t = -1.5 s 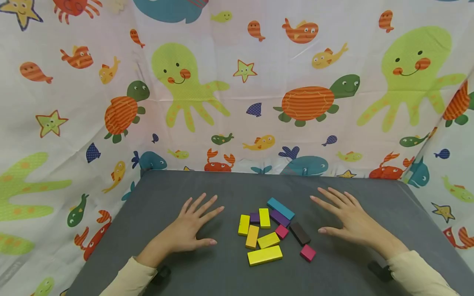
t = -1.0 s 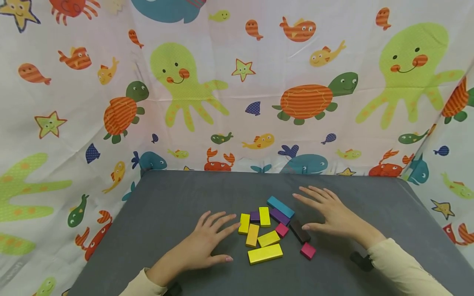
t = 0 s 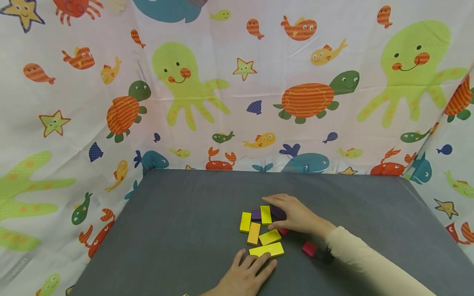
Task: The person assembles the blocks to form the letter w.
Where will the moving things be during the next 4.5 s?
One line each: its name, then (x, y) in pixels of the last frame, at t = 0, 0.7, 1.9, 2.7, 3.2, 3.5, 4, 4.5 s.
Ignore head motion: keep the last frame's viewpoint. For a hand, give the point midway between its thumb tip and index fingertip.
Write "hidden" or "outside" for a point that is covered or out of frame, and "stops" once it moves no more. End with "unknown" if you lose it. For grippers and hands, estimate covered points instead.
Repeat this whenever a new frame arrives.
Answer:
long yellow block: (267, 251) (256, 254) (235, 254) (233, 253) (229, 251) (227, 250) (226, 250) hidden
short yellow block: (266, 215) (265, 215) (259, 210) (237, 210) (232, 212) (230, 213) (226, 218) (225, 221)
left hand: (276, 282) (268, 278) (239, 275) (232, 268) (232, 254) (230, 258) (226, 262) unknown
right hand: (267, 212) (267, 213) (261, 209) (240, 209) (235, 211) (232, 211) (228, 216) (227, 219)

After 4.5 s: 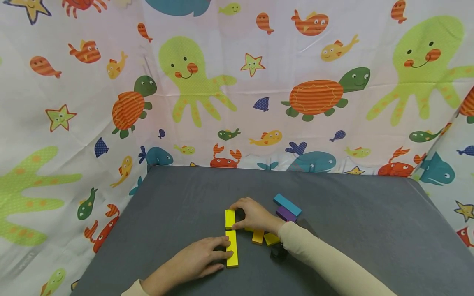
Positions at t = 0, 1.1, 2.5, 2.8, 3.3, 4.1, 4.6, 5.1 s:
right hand: (232, 217) (232, 218) (231, 218) (234, 213) (267, 207) (289, 226) stops

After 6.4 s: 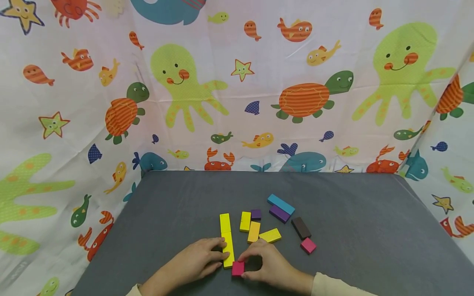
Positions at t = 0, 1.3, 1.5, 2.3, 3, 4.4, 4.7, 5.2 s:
light orange block: (254, 232) (254, 232) (254, 232) (254, 232) (254, 233) (245, 257) stops
right hand: (241, 266) (239, 274) (238, 274) (251, 238) (257, 232) (249, 258) stops

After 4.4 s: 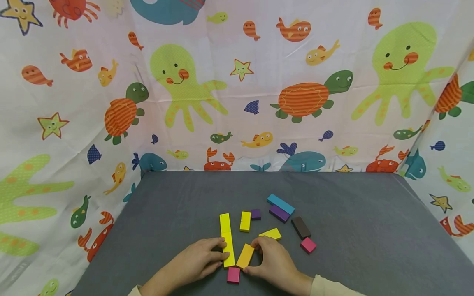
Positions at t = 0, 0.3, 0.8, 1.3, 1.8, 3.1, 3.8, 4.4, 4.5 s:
short yellow block: (271, 234) (271, 234) (271, 234) (271, 234) (271, 234) (270, 236) (262, 235) (255, 236) (255, 236)
right hand: (249, 258) (248, 259) (248, 260) (247, 258) (262, 220) (270, 238) (263, 234) (256, 235) (256, 235)

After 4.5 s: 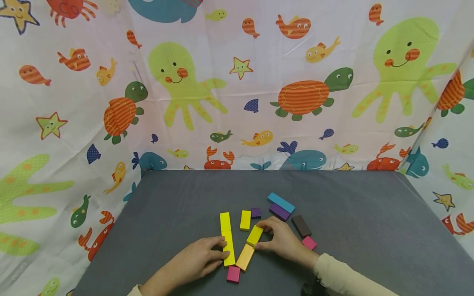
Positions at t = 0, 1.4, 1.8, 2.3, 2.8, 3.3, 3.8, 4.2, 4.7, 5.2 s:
short yellow block: (245, 220) (245, 220) (245, 220) (245, 220) (245, 220) (241, 213) stops
purple cube: (256, 213) (256, 213) (256, 213) (256, 213) (256, 213) (256, 213) (256, 213) (255, 214) (257, 215) (265, 222)
right hand: (256, 234) (256, 232) (259, 225) (254, 214) (246, 218) (242, 212) (252, 209) (257, 212) (259, 213) (267, 220)

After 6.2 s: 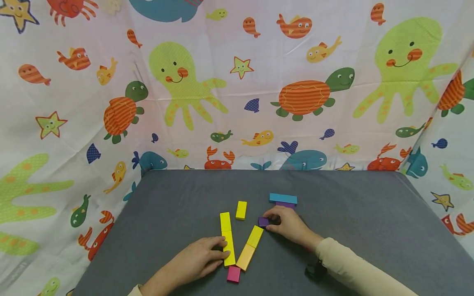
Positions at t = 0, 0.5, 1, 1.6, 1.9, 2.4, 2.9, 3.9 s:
long purple block: (285, 205) (285, 205) (285, 206) (285, 207) (284, 208) (284, 208) (284, 210) (282, 214)
right hand: (266, 221) (266, 221) (271, 218) (285, 207) (284, 206) (286, 204) (286, 208) (282, 212)

